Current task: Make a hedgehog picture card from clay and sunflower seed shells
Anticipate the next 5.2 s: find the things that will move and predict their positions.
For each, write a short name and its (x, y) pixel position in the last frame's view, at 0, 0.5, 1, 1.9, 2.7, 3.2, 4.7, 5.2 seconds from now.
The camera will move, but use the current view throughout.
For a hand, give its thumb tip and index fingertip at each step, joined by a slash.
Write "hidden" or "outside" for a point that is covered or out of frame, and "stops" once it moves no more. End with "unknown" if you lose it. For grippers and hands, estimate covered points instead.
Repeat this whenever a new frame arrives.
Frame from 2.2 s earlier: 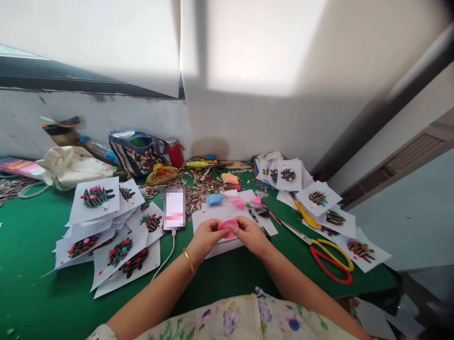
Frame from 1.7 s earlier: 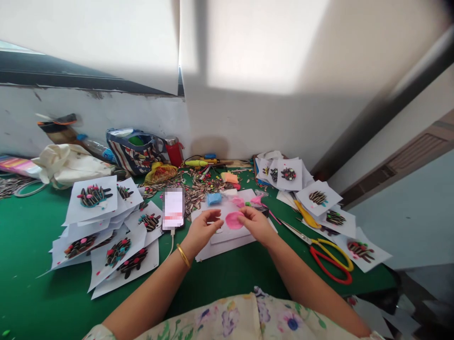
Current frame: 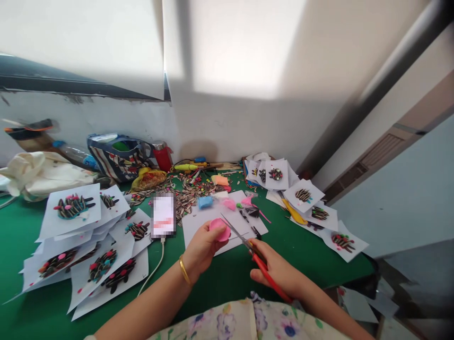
flat pink clay disc: (219, 230) (222, 232) (219, 230) (203, 220) (213, 229) (219, 223) stops
red and yellow scissors: (255, 254) (256, 253) (262, 247) (278, 245) stops
left hand: (228, 226)/(225, 226) (230, 228)/(227, 228) (226, 226)/(223, 227) (206, 218)/(203, 215) (215, 226)/(210, 213) (213, 224)/(210, 216) (220, 230)/(219, 221) (220, 231)/(218, 221)
right hand: (251, 274)/(247, 241) (250, 269)/(246, 246) (259, 259)/(258, 247) (220, 232)/(224, 229) (218, 222)/(214, 218) (222, 220)/(221, 220) (232, 226)/(228, 221) (227, 227)/(228, 221)

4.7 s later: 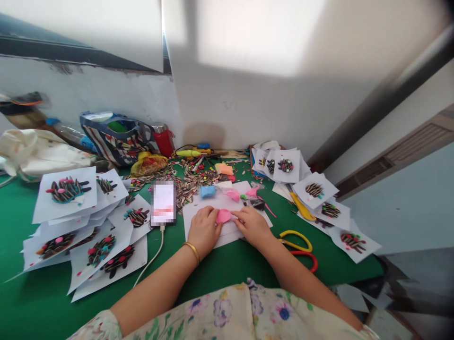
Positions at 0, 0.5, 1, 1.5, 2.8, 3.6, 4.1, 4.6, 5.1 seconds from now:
flat pink clay disc: (223, 216) (224, 216) (213, 219) stops
left hand: (221, 222)/(221, 212) (222, 222)/(220, 212) (214, 229)/(213, 206) unknown
right hand: (234, 219)/(230, 213) (229, 218)/(230, 213) (236, 223)/(232, 215) (227, 242)/(227, 221) (227, 222)/(221, 210) (229, 221)/(222, 212) (229, 220)/(223, 211) (225, 219)/(220, 210) (220, 221)/(215, 213)

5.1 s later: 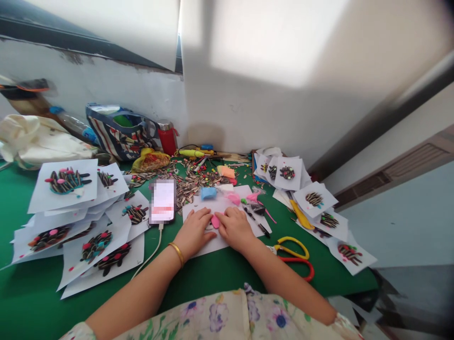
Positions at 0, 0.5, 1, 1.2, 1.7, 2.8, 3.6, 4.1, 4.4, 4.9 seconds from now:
right hand: (220, 223)/(216, 215) (218, 223)/(214, 215) (218, 227)/(213, 219) (218, 229)/(212, 220) (218, 227)/(212, 218) (232, 219)/(225, 210) (237, 232)/(227, 220) (233, 235)/(225, 224) (231, 236)/(222, 225) (226, 237)/(217, 227)

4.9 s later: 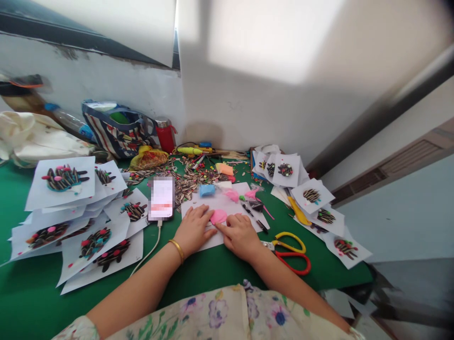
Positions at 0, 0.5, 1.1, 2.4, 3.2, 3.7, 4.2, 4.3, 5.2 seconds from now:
right hand: (225, 234)/(216, 224) (222, 234)/(213, 224) (220, 231)/(212, 218) (230, 216)/(224, 208) (234, 219)/(223, 208) (239, 215)/(237, 213) (238, 213)/(237, 214) (238, 212)/(236, 211) (221, 215)/(217, 215)

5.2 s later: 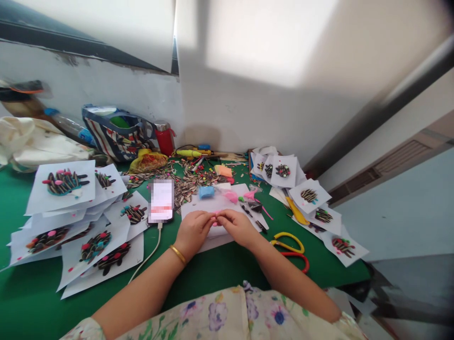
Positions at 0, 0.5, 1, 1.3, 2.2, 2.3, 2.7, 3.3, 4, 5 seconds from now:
pink clay lump: (231, 196) (228, 196) (216, 215) (212, 216) (225, 198) stops
black clay lump: (255, 206) (255, 206) (255, 206) (255, 206) (255, 206) (255, 206) (255, 206) (255, 206) (251, 205) (228, 223)
left hand: (215, 219)/(217, 217) (209, 213)/(208, 213) (209, 213)/(210, 212) (213, 217)/(213, 216) (213, 233)/(216, 213) (214, 231)/(215, 212) (214, 224)/(215, 209) (214, 223)/(214, 209) (218, 229)/(215, 207) (218, 222)/(217, 219)
right hand: (220, 216)/(217, 216) (230, 199)/(228, 194) (217, 214)/(216, 211) (216, 214)/(215, 214) (228, 204)/(224, 193) (228, 210)/(223, 201) (227, 227)/(222, 218) (227, 229)/(220, 220) (250, 211)/(248, 202) (229, 226)/(224, 216)

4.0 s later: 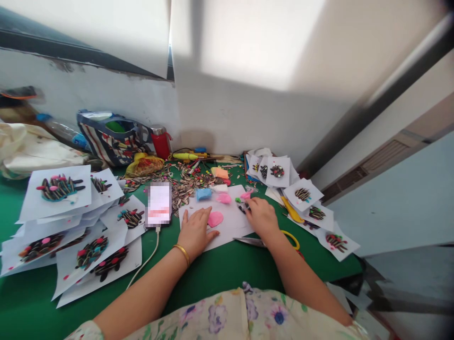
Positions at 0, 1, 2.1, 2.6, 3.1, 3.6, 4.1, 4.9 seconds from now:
black clay lump: (248, 206) (226, 224) (226, 219) (250, 206) (251, 207) (242, 211) (234, 215) (225, 224)
left hand: (216, 230)/(212, 209) (216, 224)/(215, 221) (205, 213)/(205, 211) (205, 211)/(206, 208) (206, 213)/(208, 221) (218, 225)/(217, 223) (217, 223)/(218, 221) (213, 221)/(213, 225)
right hand: (247, 211)/(245, 203) (227, 227)/(222, 217) (224, 223)/(220, 210) (256, 209)/(250, 198) (224, 222)/(218, 214) (231, 216)/(230, 208) (237, 218)/(235, 209) (229, 228)/(225, 221)

